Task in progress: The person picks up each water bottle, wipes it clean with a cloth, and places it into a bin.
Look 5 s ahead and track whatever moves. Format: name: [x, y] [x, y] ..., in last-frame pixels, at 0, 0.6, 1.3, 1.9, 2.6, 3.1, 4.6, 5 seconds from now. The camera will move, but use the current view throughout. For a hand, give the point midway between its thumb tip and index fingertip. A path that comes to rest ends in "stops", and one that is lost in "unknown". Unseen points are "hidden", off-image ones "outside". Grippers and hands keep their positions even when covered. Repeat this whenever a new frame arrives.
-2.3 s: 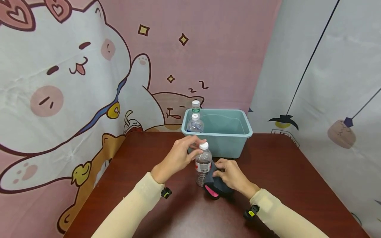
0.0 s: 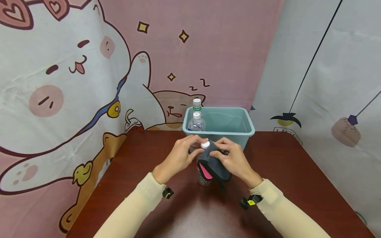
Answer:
dark gray and pink cloth: [214, 163] [214, 164] [220, 182] [222, 186] [218, 168] [215, 163] [217, 177] [221, 187]
right hand: [214, 149] [215, 151] [218, 170] [217, 172] [217, 153] [215, 149] [217, 165] [218, 175]

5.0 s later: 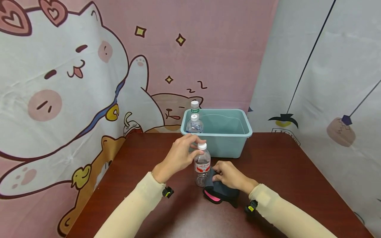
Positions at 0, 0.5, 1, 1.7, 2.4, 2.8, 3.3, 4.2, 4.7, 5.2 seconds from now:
dark gray and pink cloth: [219, 188] [219, 188] [217, 182] [213, 164] [210, 164] [214, 170] [219, 182] [220, 183] [216, 170] [212, 164]
right hand: [216, 177] [215, 176] [215, 167] [212, 151] [210, 150] [215, 157] [215, 170] [215, 169] [214, 156] [211, 149]

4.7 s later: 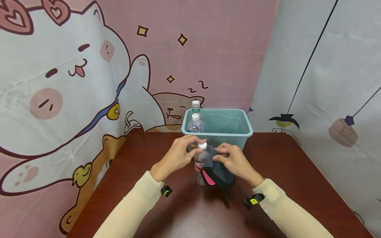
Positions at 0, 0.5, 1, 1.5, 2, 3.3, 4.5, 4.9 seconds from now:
dark gray and pink cloth: [217, 170] [213, 164] [214, 166] [218, 179] [221, 188] [215, 165] [225, 159] [224, 158]
right hand: [215, 155] [211, 149] [214, 153] [216, 165] [218, 179] [213, 150] [226, 145] [226, 144]

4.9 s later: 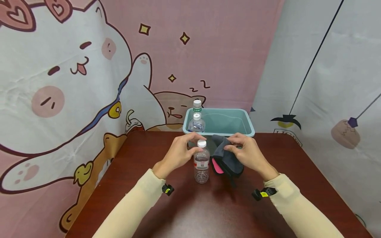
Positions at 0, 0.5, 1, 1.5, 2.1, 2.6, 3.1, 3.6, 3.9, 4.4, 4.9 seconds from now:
dark gray and pink cloth: [226, 158] [214, 162] [216, 171] [220, 182] [221, 186] [217, 179] [215, 164] [210, 163] [214, 165] [218, 177] [220, 184]
right hand: [227, 144] [213, 148] [216, 157] [215, 167] [217, 176] [216, 162] [213, 149] [211, 149] [213, 151] [215, 161] [215, 171]

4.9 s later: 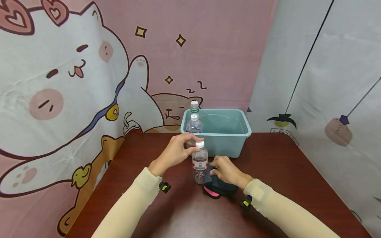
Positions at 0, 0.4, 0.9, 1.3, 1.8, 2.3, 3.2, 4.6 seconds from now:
dark gray and pink cloth: [218, 184] [220, 187] [219, 183] [215, 172] [211, 163] [212, 166] [219, 186] [214, 165]
right hand: [213, 171] [214, 177] [213, 168] [213, 155] [208, 147] [211, 152] [214, 175] [211, 149]

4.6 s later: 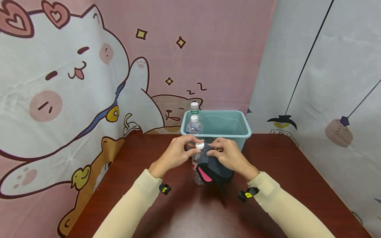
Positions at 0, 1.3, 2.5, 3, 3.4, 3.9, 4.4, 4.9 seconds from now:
dark gray and pink cloth: [214, 167] [222, 156] [218, 173] [219, 181] [221, 187] [219, 182] [216, 171] [212, 164]
right hand: [211, 150] [225, 142] [215, 160] [213, 169] [213, 177] [213, 168] [213, 156] [208, 147]

